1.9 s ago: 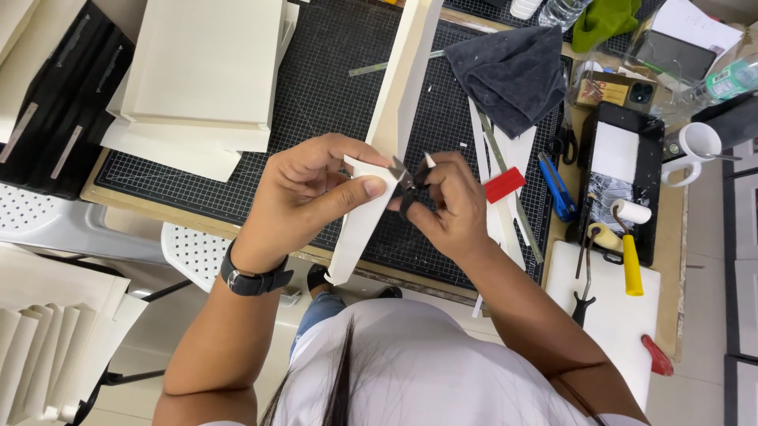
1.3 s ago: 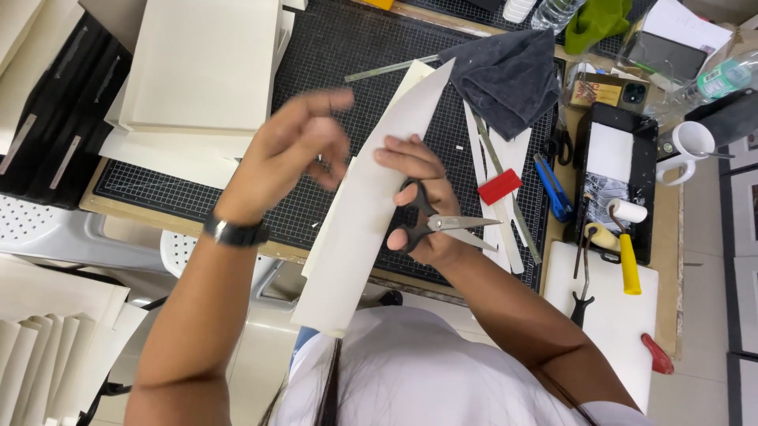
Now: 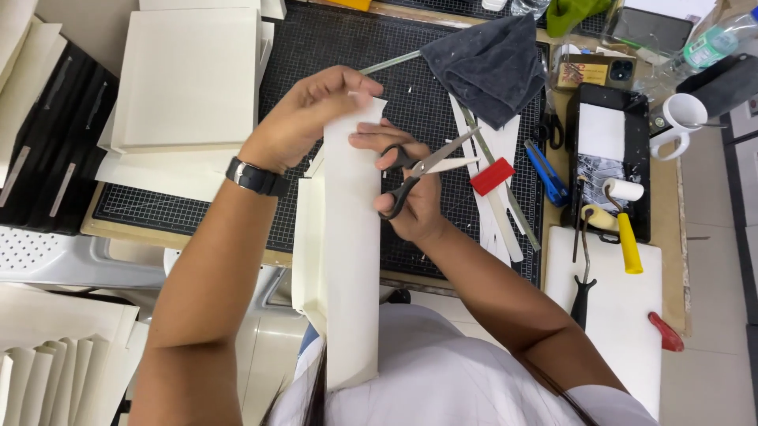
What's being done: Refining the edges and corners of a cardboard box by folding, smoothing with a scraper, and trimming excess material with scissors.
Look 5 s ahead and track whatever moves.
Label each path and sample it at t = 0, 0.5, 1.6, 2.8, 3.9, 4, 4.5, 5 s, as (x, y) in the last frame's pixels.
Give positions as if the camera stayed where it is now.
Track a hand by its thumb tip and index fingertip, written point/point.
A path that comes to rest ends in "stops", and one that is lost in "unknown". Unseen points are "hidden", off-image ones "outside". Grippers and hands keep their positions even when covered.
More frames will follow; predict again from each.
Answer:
white cardboard box tray: (341, 243) (333, 248) (358, 231) (387, 139) (442, 124) (453, 111) (397, 93) (357, 88)
black-handled scissors: (417, 170) (396, 145) (435, 177) (533, 241) (525, 246) (497, 248) (422, 171) (382, 164)
left hand: (357, 87)/(381, 96) (374, 122)/(379, 107) (391, 103)/(401, 86) (427, 176)/(433, 160) (481, 202)/(495, 195) (484, 182)/(497, 170) (396, 132)/(402, 122) (344, 137)/(352, 126)
right hand: (382, 199)/(385, 167) (389, 171)/(401, 159) (426, 194)/(399, 178) (524, 247)/(503, 254) (490, 252)/(501, 256) (468, 248)/(487, 247) (397, 193)/(435, 180) (360, 185)/(400, 168)

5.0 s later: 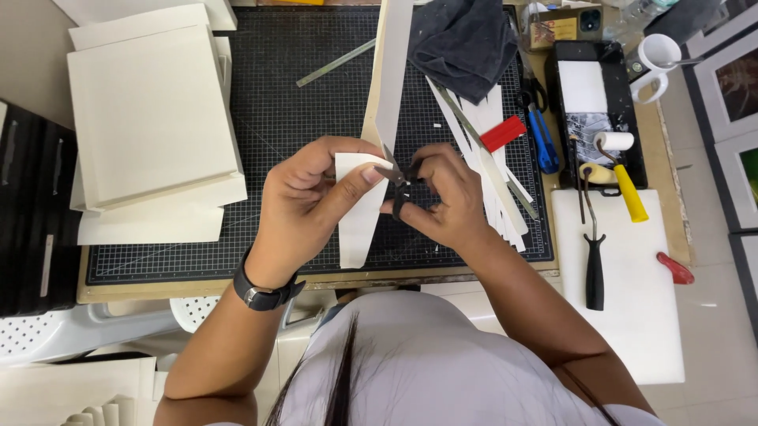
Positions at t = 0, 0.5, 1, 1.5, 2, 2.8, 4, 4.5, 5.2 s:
white cardboard box tray: (379, 118) (375, 166) (323, 157) (349, 201) (346, 215) (329, 223) (327, 227) (360, 202) (431, 179)
black-handled scissors: (400, 180) (435, 191) (382, 203) (459, 119) (476, 107) (406, 137) (400, 117) (451, 174) (519, 198)
left hand: (375, 173)/(380, 159) (355, 295)/(362, 263) (363, 21)/outside (399, 50)/(414, 40) (396, 65)/(407, 56) (384, 104)/(394, 47) (373, 109)/(391, 61) (328, 190)/(368, 165) (390, 261)/(410, 254)
right hand: (381, 205)/(421, 181) (394, 213)/(404, 180) (354, 232)/(361, 196) (428, 148)/(440, 151) (437, 136)/(436, 131) (391, 171)/(417, 166) (402, 151)/(419, 145) (427, 194)/(414, 202) (505, 221)/(509, 227)

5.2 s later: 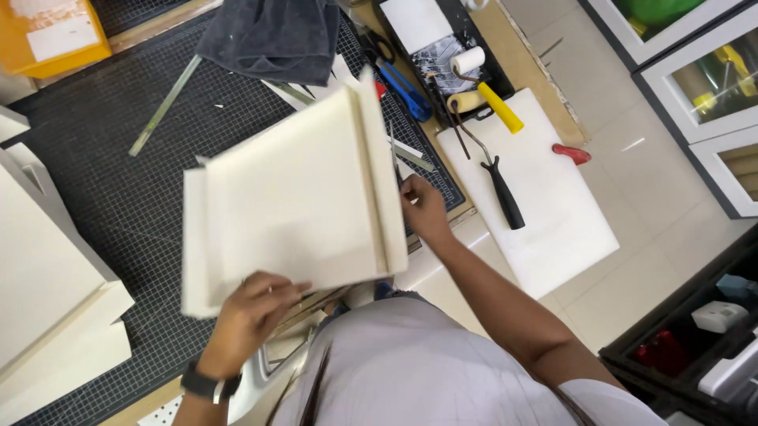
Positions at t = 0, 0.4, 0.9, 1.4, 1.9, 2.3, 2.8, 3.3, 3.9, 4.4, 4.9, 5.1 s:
white cardboard box tray: (294, 204) (228, 185) (212, 186) (221, 187) (221, 185) (224, 191) (226, 191) (230, 200) (237, 215) stops
black-handled scissors: (397, 172) (409, 160) stops
thin brown glue brush: (450, 121) (450, 121) (455, 115) (477, 26) (470, 25) (383, 183) (373, 199) (396, 176) (378, 140) (378, 140) (383, 138) (438, 96)
left hand: (295, 303)/(308, 289) (266, 247)/(271, 246) (327, 223)/(319, 188) (324, 229)/(334, 226) (322, 230)/(331, 223) (326, 227)/(319, 193) (330, 229)/(320, 192) (332, 253)/(323, 214) (342, 213)/(324, 189) (341, 213)/(325, 189) (341, 213)/(324, 189) (340, 222)/(328, 196)
right hand: (397, 197)/(403, 202) (418, 182)/(417, 182) (461, 142)/(461, 131) (467, 21)/(468, 28) (469, 13)/(459, 27) (377, 173)/(374, 186) (369, 189)/(366, 201) (396, 161)/(388, 173) (375, 129)/(371, 140) (382, 127)/(374, 138) (394, 121)/(384, 131) (447, 79)/(433, 83)

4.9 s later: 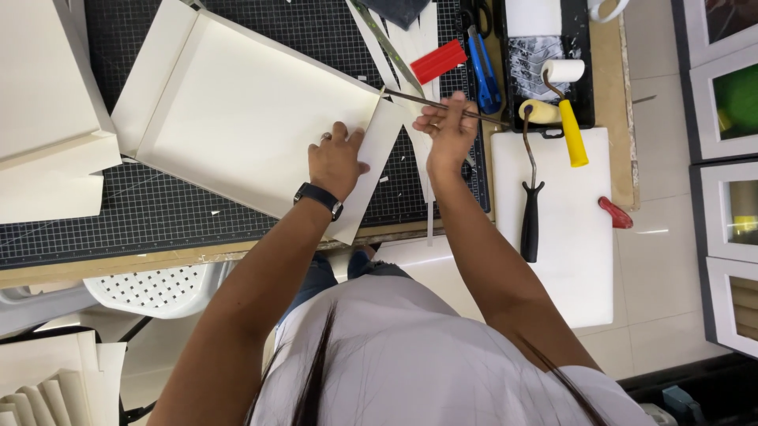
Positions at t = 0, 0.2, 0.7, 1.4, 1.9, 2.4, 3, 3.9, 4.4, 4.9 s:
white cardboard box tray: (258, 118) (258, 116) (233, 139) (225, 168) (224, 179) (225, 177) (232, 203) (235, 204) (237, 206) (230, 208)
thin brown glue brush: (444, 106) (526, 86) (587, 33) (448, 105) (406, 161) (409, 163) (582, 36) (359, 85) (364, 90) (428, 71)
left hand: (365, 164)/(358, 133) (359, 173)/(359, 141) (234, 237)/(259, 233) (334, 190)/(332, 178) (325, 218)/(324, 207) (326, 218)/(326, 207) (321, 262)/(315, 256) (326, 177)/(312, 136) (326, 177)/(312, 135) (319, 179)/(314, 147)
right hand: (466, 92)/(449, 99) (546, 71)/(528, 70) (587, 16)/(579, 23) (449, 89)/(432, 105) (408, 143)/(399, 161) (417, 145)/(406, 161) (584, 19)/(577, 26) (360, 70)/(351, 86) (365, 72)/(354, 86) (434, 57)/(421, 62)

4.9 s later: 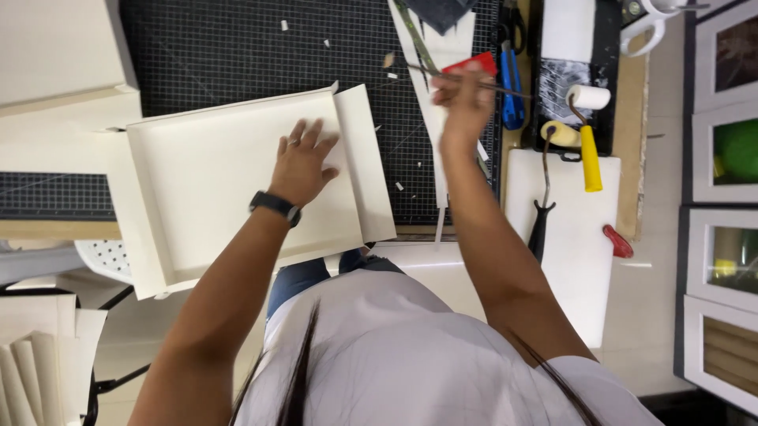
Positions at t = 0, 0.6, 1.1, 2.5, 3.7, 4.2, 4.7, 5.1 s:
white cardboard box tray: (243, 189) (242, 182) (244, 178) (259, 180) (256, 167) (258, 164) (254, 161) (255, 175)
thin brown glue brush: (464, 80) (546, 120) stops
red plastic scraper: (471, 67) (471, 67) (471, 67) (403, 109) (396, 132) (385, 157) (379, 149) (369, 106)
left hand: (335, 172)/(335, 140) (363, 222)/(359, 213) (379, 159)/(364, 155) (376, 144)/(381, 156) (381, 158)/(379, 164) (369, 164)/(372, 133) (369, 165)/(372, 129) (293, 100)/(282, 50)
right hand: (473, 68)/(458, 71) (580, 116)/(571, 86) (470, 111)/(464, 86) (412, 106)/(405, 91) (399, 136)/(397, 118) (398, 159)/(396, 155) (390, 152)/(389, 148) (370, 107)/(374, 96)

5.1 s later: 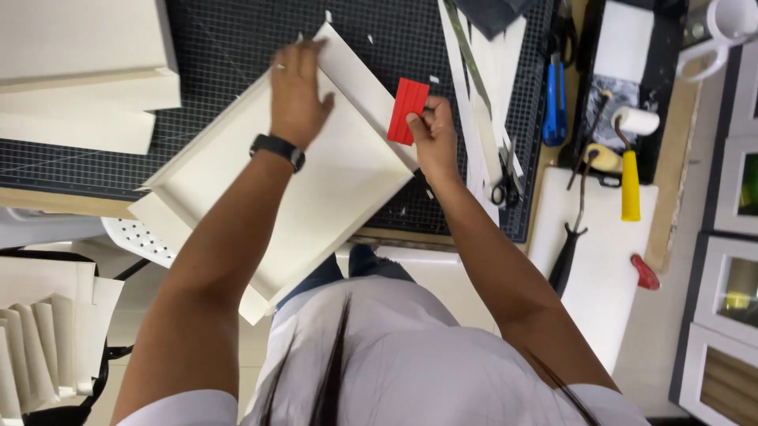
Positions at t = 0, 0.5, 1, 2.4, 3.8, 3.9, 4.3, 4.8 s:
white cardboard box tray: (290, 175) (280, 180) (271, 175) (284, 112) stops
black-handled scissors: (506, 178) (506, 178) (506, 178) (507, 170) (443, 158) (445, 157) (450, 157) (447, 162)
red plastic scraper: (407, 111) (346, 74) (315, 27) (434, 75) stops
left hand: (331, 98)/(328, 48) (296, 54)/(306, 51) (294, 54)/(289, 28) (349, 38)/(379, 11) (408, 135)/(432, 101) (408, 135)/(432, 101) (407, 134)/(431, 100) (411, 126)/(418, 128)
right hand: (411, 114)/(416, 103) (348, 75)/(347, 55) (312, 32)/(318, 24) (508, 164)/(513, 168) (447, 180)/(459, 174) (448, 180)/(459, 174) (455, 174)/(460, 173) (439, 186)/(456, 178)

